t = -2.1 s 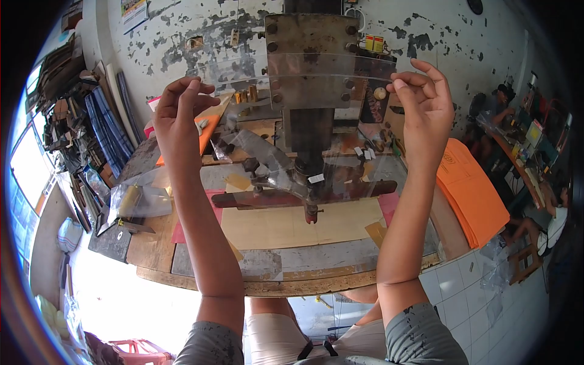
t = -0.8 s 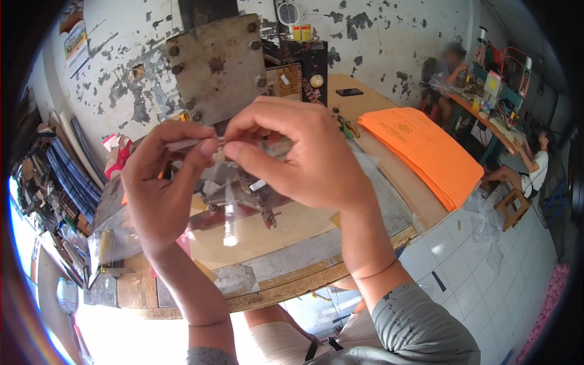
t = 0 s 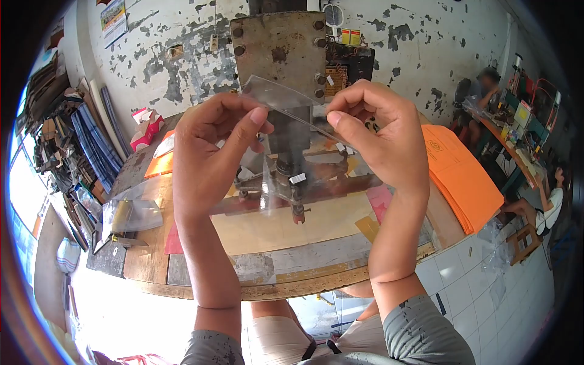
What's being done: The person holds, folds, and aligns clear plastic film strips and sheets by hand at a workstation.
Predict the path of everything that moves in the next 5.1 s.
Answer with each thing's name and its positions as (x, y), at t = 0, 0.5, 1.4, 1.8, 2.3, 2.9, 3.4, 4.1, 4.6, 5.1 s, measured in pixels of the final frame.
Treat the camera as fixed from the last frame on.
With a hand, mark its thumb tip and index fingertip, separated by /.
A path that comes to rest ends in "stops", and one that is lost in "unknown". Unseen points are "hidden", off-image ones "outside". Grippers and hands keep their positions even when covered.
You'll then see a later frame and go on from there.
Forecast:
clear plastic film sleeve: (292, 162) (290, 172) (288, 173) (275, 169) (289, 147) (286, 143) stops
left hand: (262, 113)/(262, 113) (278, 131)/(271, 122) (231, 109)/(223, 86) (161, 97)/(153, 80) (180, 95)/(169, 81) (176, 95)/(165, 83) (167, 98)/(157, 84) (170, 96)/(159, 83) (172, 95)/(164, 86) (174, 95)/(166, 87)
right hand: (334, 117)/(333, 115) (329, 137)/(330, 128) (345, 123)/(345, 105) (366, 107)/(370, 100) (391, 81)/(392, 67) (390, 77)/(396, 55) (396, 75)/(399, 54) (389, 78)/(396, 55) (384, 74)/(391, 55) (379, 74)/(386, 58)

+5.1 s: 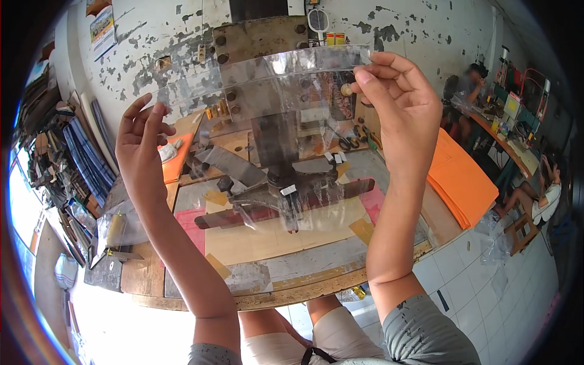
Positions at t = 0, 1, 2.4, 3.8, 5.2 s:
clear plastic film sleeve: (272, 144) (267, 143) (267, 145) (258, 131) (267, 126)
left hand: (160, 106)/(153, 98) (160, 104)/(159, 98) (168, 104)/(162, 85) (213, 99)/(207, 76) (255, 106)/(236, 67)
right hand: (362, 73)/(369, 57) (376, 65)/(375, 56) (362, 67)/(362, 53) (350, 67)/(355, 53) (281, 103)/(293, 67)

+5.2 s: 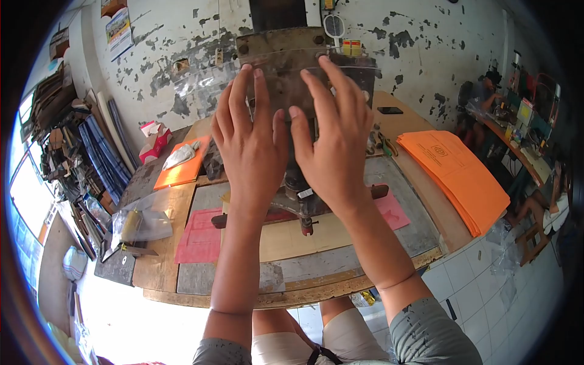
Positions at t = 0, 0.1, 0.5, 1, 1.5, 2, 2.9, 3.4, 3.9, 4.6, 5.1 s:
left hand: (277, 113)/(259, 75) (278, 114)/(259, 75) (281, 116)/(260, 76) (281, 116)/(258, 78) (283, 117)/(258, 75) (282, 117)/(256, 77) (284, 118)/(257, 78) (283, 120)/(259, 79) (277, 130)/(270, 128) (284, 131)/(275, 135) (284, 131)/(275, 137)

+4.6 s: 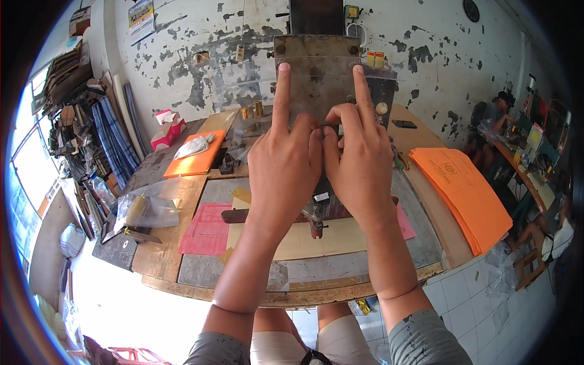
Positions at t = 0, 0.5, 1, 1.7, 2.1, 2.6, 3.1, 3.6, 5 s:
clear plastic film sleeve: (316, 128) (315, 128) (316, 127) (316, 127) (316, 128) (316, 127) (314, 131) (310, 134) (371, 359)
left hand: (313, 133)/(304, 136) (313, 133)/(304, 138) (312, 134)/(307, 133) (314, 134)/(305, 140) (312, 136)/(307, 134) (313, 133)/(307, 128) (298, 121)/(296, 98) (238, 100)/(221, 87) (362, 339)/(346, 338)
right hand: (337, 128)/(339, 122) (336, 128)/(339, 122) (335, 130)/(340, 124) (336, 130)/(340, 125) (335, 129)/(341, 125) (336, 130)/(341, 121) (337, 128)/(351, 92) (337, 126)/(349, 86) (437, 336)/(436, 335)

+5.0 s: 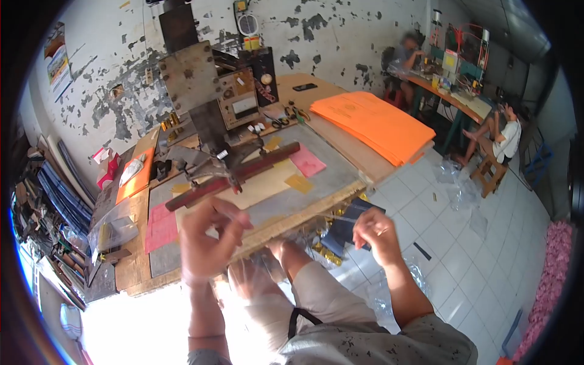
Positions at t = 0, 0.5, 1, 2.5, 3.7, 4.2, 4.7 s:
clear plastic film sleeve: (287, 251) (336, 309) (331, 327) (280, 257) (268, 233) stops
left hand: (246, 214)/(237, 219) (334, 334)/(312, 310) (328, 351)/(306, 334) (256, 232)/(263, 231) (248, 217)/(255, 223) stops
right hand: (359, 227)/(359, 227) (337, 333)/(339, 317) (338, 362)/(324, 339) (299, 239)/(299, 230) (286, 207)/(288, 202) stops

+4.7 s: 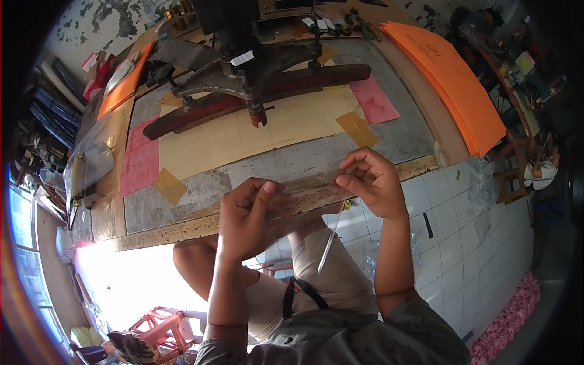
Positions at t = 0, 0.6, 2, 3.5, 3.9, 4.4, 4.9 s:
right hand: (340, 178)/(343, 168) (341, 182)/(348, 173) (336, 190)/(354, 188) (343, 183)/(350, 173) (342, 183)/(349, 171) (346, 181)/(354, 165) (346, 178)/(352, 164)

